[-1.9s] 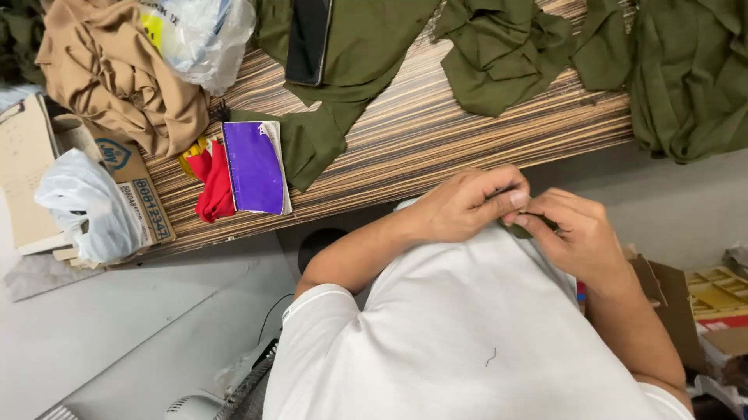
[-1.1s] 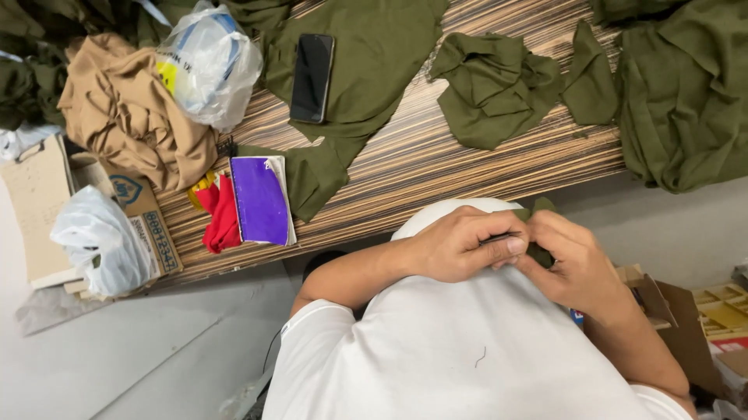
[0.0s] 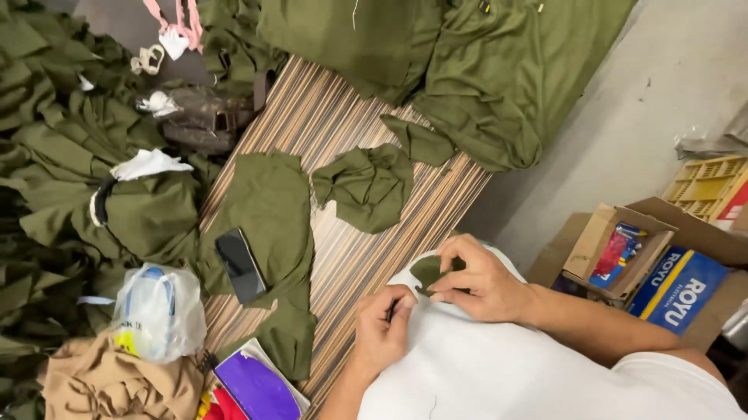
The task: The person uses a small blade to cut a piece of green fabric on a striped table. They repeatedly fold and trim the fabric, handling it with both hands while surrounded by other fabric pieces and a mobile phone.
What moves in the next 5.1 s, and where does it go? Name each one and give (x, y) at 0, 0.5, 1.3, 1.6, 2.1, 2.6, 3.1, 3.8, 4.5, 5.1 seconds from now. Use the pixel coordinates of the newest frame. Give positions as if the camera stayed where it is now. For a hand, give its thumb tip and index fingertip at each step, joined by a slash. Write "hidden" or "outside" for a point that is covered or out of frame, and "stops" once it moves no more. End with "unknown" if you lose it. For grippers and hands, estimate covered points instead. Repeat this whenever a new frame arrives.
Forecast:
small green fabric scrap: (432, 272) (429, 265) (438, 269) (456, 262) (455, 267) (425, 286) (400, 325) (385, 334) (374, 333) (376, 332)
blue-handled thread snips: (392, 312) (423, 304) (451, 299) (439, 275) (434, 278) (441, 313) (411, 365) (391, 373) (379, 373) (373, 378)
left hand: (408, 300)/(413, 305) (410, 312)/(411, 311) (436, 307)/(444, 297) (431, 286)/(431, 278) (426, 289)/(424, 284) (431, 333)/(436, 317) (419, 373)/(414, 378) (393, 378)/(395, 381) (390, 375)/(383, 383) (385, 378)/(375, 388)
right hand: (434, 298)/(430, 291) (437, 293)/(433, 293) (464, 288)/(470, 288) (456, 258)/(463, 256) (453, 246)/(450, 241) (458, 299)/(449, 294) (438, 322)/(445, 318) (425, 331)/(431, 328) (416, 333)/(417, 325) (417, 324)/(423, 315)

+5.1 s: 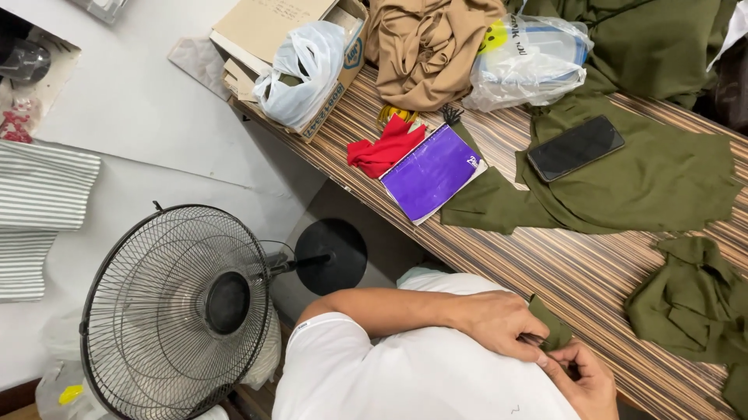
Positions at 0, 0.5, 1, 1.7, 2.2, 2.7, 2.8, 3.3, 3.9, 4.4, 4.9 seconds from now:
small green fabric scrap: (550, 327) (532, 325) (518, 330) (578, 383) (607, 373) (638, 392) (645, 393) (622, 368) (599, 368) (609, 387) (611, 393)
blue-handled thread snips: (532, 339) (509, 338) (482, 324) (547, 367) (583, 383) (605, 392) (605, 392) (597, 368) (572, 347) (566, 322) (577, 343)
left hand: (542, 358)/(515, 337) (509, 348)/(493, 337) (490, 337)/(469, 328) (566, 384)/(571, 373) (582, 364)/(594, 375) (621, 396)/(626, 393) (620, 393)/(627, 394) (618, 377)/(621, 369) (602, 355)/(593, 349) (589, 308)/(600, 322) (606, 358)/(582, 363)
right hand: (541, 359)/(552, 366) (531, 361)/(537, 366) (540, 358)/(541, 359) (574, 379)/(572, 371) (608, 389)/(618, 394) (653, 401)/(662, 388) (642, 401)/(655, 380) (616, 358)/(627, 332) (633, 357)/(630, 351) (625, 373)/(625, 363) (597, 396)/(595, 388)

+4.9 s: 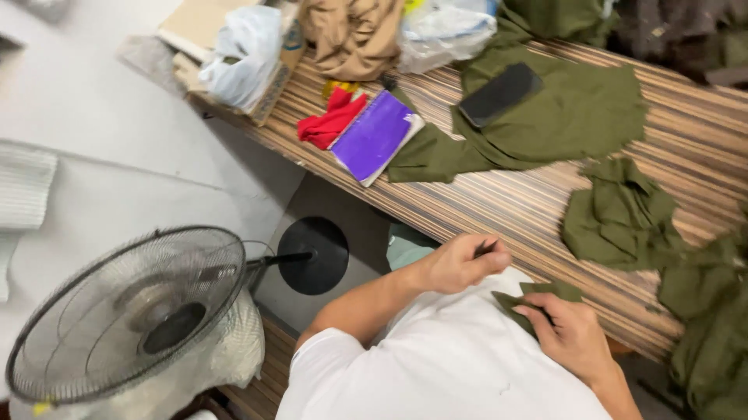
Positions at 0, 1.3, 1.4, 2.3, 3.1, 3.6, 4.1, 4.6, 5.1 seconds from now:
small green fabric scrap: (535, 303) (537, 258) (541, 252) (558, 249) (550, 252) (550, 252) (549, 246) stops
blue-handled thread snips: (484, 250) hidden hidden (562, 249) (556, 248) (556, 250) (548, 248) stops
left hand: (508, 257)/(492, 268) (515, 194)/(527, 210) (501, 212)/(513, 229) (558, 262)/(571, 232) (551, 260)/(565, 231) (551, 262)/(565, 234) (547, 259)/(561, 232) (549, 254)/(562, 226) (553, 256)/(565, 226)
right hand: (524, 309)/(522, 302) (581, 253)/(575, 252) (589, 250)/(582, 248) (577, 254)/(567, 246) (565, 261)/(559, 255) (566, 261)/(556, 253) (564, 252)/(557, 241) (573, 249)/(562, 238) (571, 250)/(562, 241)

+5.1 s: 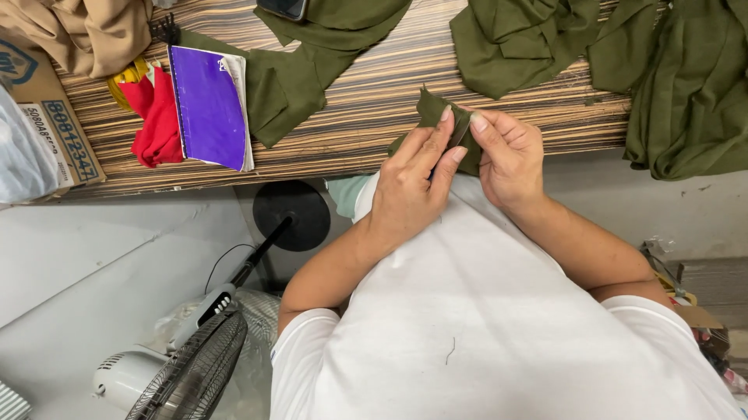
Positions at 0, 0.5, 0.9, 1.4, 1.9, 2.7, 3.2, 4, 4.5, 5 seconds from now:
small green fabric scrap: (451, 129) (448, 125) (448, 131) (449, 134) (450, 132) (444, 129) (447, 144) (448, 155) (455, 148) (457, 151)
blue-handled thread snips: (449, 142) (450, 137) (444, 150) (445, 153) (444, 156) (442, 149) (390, 130) (397, 130) (414, 161) (428, 160)
left hand: (458, 152)/(451, 113) (457, 146)/(450, 108) (462, 153)/(453, 116) (459, 156)/(453, 120) (459, 157)/(453, 120) (457, 150)/(449, 111) (423, 132)/(408, 99) (431, 134)/(422, 109) (440, 149)/(428, 133) (428, 136)/(429, 131)
right hand: (480, 117)/(467, 109) (470, 118)/(458, 117) (469, 125)/(458, 131) (477, 121)/(463, 125) (481, 120)/(467, 123) (468, 124)/(455, 129) (472, 122)/(462, 118) (463, 136)/(460, 125) (466, 124)/(461, 117) (455, 133)/(453, 123)

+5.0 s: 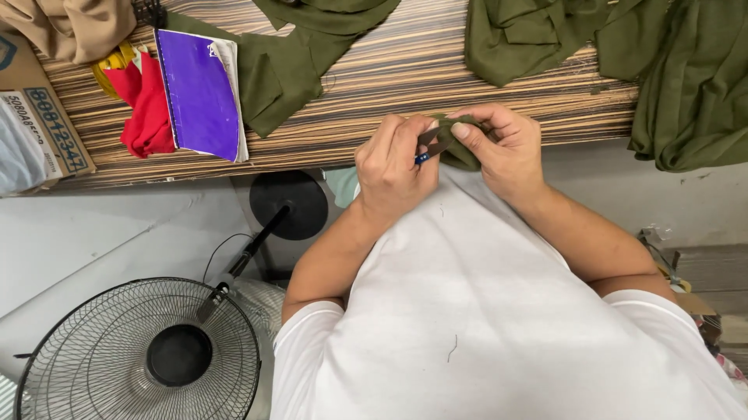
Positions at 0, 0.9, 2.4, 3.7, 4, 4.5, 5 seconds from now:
small green fabric scrap: (459, 142) (459, 150) (457, 149) (443, 100) (405, 85) (435, 79) (433, 103)
blue-handled thread snips: (429, 152) (427, 148) (428, 151) (381, 127) (362, 116) (355, 87) (391, 110)
left hand: (429, 127)/(431, 121) (422, 139)/(428, 132) (427, 143)/(424, 142) (415, 121)/(408, 123) (390, 104)/(388, 104) (381, 72)/(392, 87) (412, 103)/(415, 108)
right hand: (457, 123)/(455, 112) (451, 150)/(445, 139) (446, 147)/(441, 143) (472, 77)/(458, 75) (448, 67)/outside (485, 46)/(473, 33) (447, 70)/(445, 73)

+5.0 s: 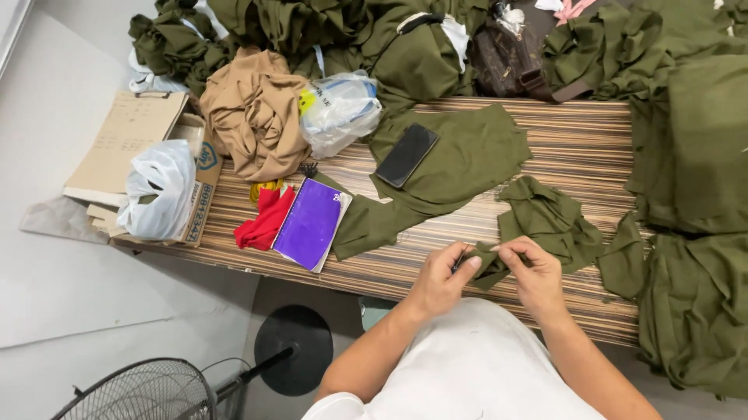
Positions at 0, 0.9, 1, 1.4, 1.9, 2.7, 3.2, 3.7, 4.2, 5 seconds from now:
small green fabric scrap: (487, 265) (495, 249) (494, 248) (497, 245) (496, 244) (483, 243) (484, 240) (480, 251) (488, 256) (487, 247)
blue-handled thread snips: (460, 260) (497, 264) (495, 263) (493, 264) (489, 262) (477, 256) (478, 256) (448, 246) (457, 247) (488, 258)
left hand: (476, 259)/(476, 264) (505, 270)/(503, 239) (503, 269)/(499, 238) (503, 270)/(498, 239) (493, 269)/(492, 242) (483, 257)/(484, 240) (484, 260)/(484, 244) (469, 251)/(465, 232) (475, 245)/(473, 245) (495, 265)/(490, 238)
right hand: (499, 249)/(496, 251) (524, 240)/(512, 245) (522, 241)/(512, 246) (520, 244)/(510, 250) (503, 253)/(500, 249) (487, 252)/(487, 250) (489, 254)/(489, 252) (491, 258)/(491, 254) (493, 260)/(492, 255) (505, 253)/(507, 251)

